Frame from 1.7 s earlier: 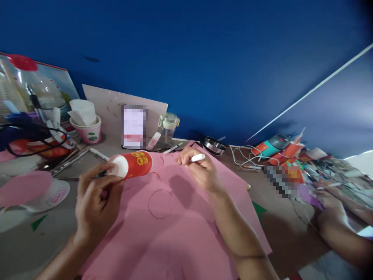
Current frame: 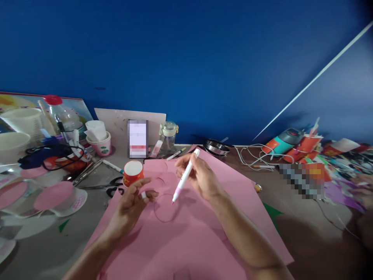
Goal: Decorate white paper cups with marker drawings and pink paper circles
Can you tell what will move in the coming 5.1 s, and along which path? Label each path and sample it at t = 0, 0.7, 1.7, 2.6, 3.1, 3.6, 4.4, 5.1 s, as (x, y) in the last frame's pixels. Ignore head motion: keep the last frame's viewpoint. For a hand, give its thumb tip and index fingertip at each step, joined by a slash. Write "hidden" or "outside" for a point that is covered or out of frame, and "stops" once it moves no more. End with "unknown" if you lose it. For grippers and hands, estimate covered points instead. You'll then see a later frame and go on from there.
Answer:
white marker with pink band: (186, 176) (171, 200) (165, 215) (164, 207) (175, 196) (121, 217) (76, 239) (76, 239)
small white marker cap: (143, 195) hidden (151, 199) (150, 203) (142, 184) (106, 201) (85, 208) (85, 208)
right hand: (192, 154)/(177, 167) (166, 207)/(153, 201) (154, 229)/(150, 221) (150, 215)/(148, 217) (172, 216)/(157, 200) (108, 258)/(105, 220) (171, 212)/(164, 196) (167, 191)/(163, 179)

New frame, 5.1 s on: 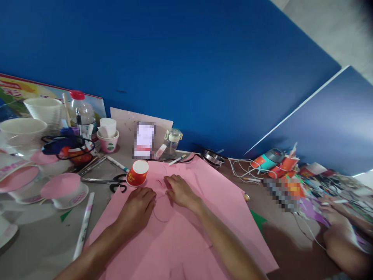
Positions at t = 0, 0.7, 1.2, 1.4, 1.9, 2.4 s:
pink paper sheet with traced circle: (138, 223) (139, 222) (141, 220) (142, 220) (166, 195) (194, 176)
left hand: (154, 199)/(157, 201) (154, 200)/(158, 198) (153, 199)/(158, 197) (154, 198)/(159, 200) (151, 193)/(155, 187) (171, 231)/(175, 203)
right hand: (168, 191)/(164, 180) (166, 188)/(171, 174) (173, 174)/(172, 178) (161, 195)/(166, 193) (195, 169)/(197, 168) (212, 162)/(206, 156)

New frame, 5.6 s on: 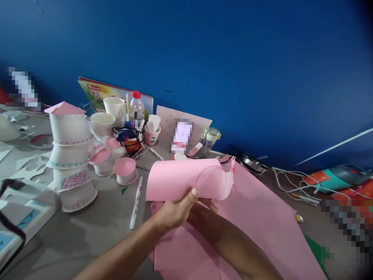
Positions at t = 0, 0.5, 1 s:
pink paper sheet with traced circle: (188, 179) (181, 175) (173, 162)
left hand: (200, 187)/(218, 213) (191, 184)/(201, 196) (184, 171)/(195, 185)

